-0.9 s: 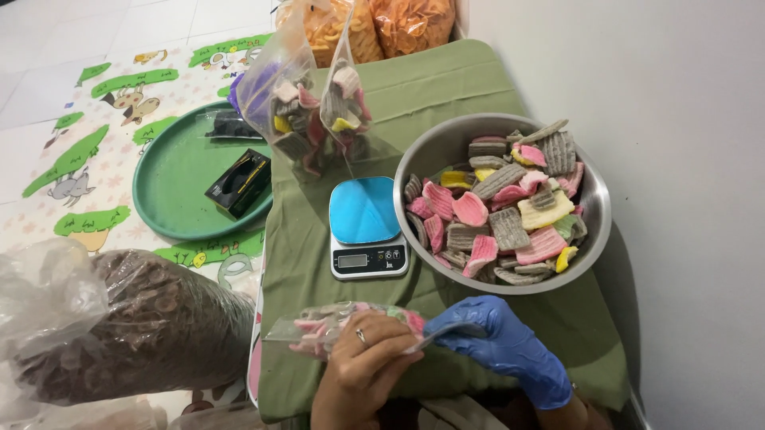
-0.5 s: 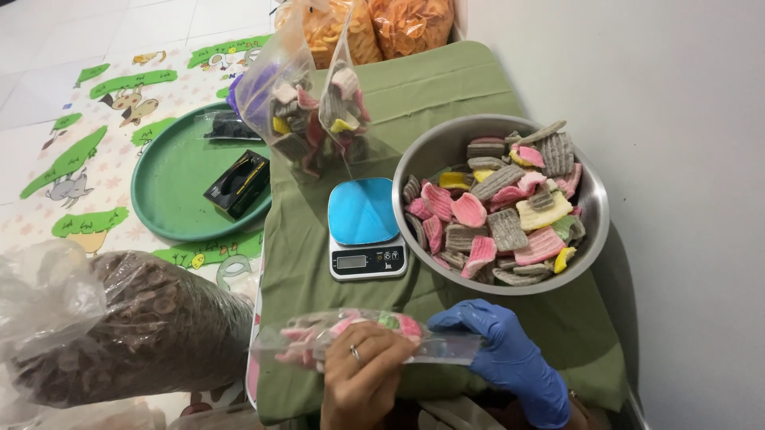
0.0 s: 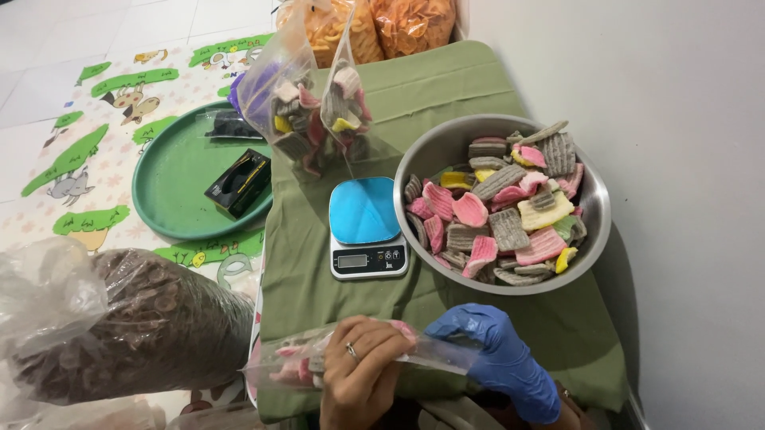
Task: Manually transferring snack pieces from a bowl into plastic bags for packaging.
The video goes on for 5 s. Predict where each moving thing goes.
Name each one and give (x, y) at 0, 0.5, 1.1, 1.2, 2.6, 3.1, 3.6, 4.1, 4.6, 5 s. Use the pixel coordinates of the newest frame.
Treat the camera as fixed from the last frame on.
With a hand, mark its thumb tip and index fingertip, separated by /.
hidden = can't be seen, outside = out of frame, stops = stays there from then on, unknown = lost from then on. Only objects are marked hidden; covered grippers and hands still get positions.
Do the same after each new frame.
left hand: (399, 347)/(409, 343) (402, 342)/(415, 341) (414, 340)/(412, 342) (413, 340)/(413, 340) (406, 351)/(416, 358) (414, 353)/(420, 364) (412, 349)/(419, 360) (398, 349)/(408, 354) (410, 363)/(413, 360) (405, 354)/(416, 361)
right hand: (427, 349)/(428, 336) (417, 346)/(418, 332) (420, 344)/(419, 336) (422, 344)/(420, 334) (416, 360)/(415, 346) (425, 363)/(423, 349) (428, 357)/(425, 345) (431, 356)/(423, 345) (418, 372)/(422, 349) (419, 360)/(419, 345)

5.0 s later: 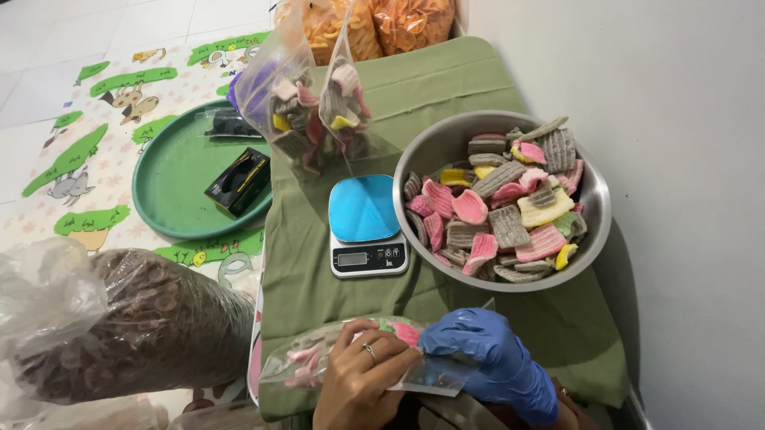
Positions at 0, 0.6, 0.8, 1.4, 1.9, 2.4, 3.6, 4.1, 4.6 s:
left hand: (407, 352)/(417, 359) (411, 350)/(425, 351) (414, 353)/(428, 355) (423, 351)/(423, 352) (418, 351)/(419, 351) (423, 356)/(419, 354) (421, 356)/(417, 357) (400, 363)/(416, 373) (418, 361)/(422, 372)
right hand: (421, 358)/(421, 343) (426, 354)/(427, 338) (429, 360)/(432, 341) (432, 358)/(427, 335) (442, 351)/(427, 336) (431, 357)/(421, 337) (427, 363)/(424, 345) (424, 367)/(428, 363) (424, 361)/(431, 363)

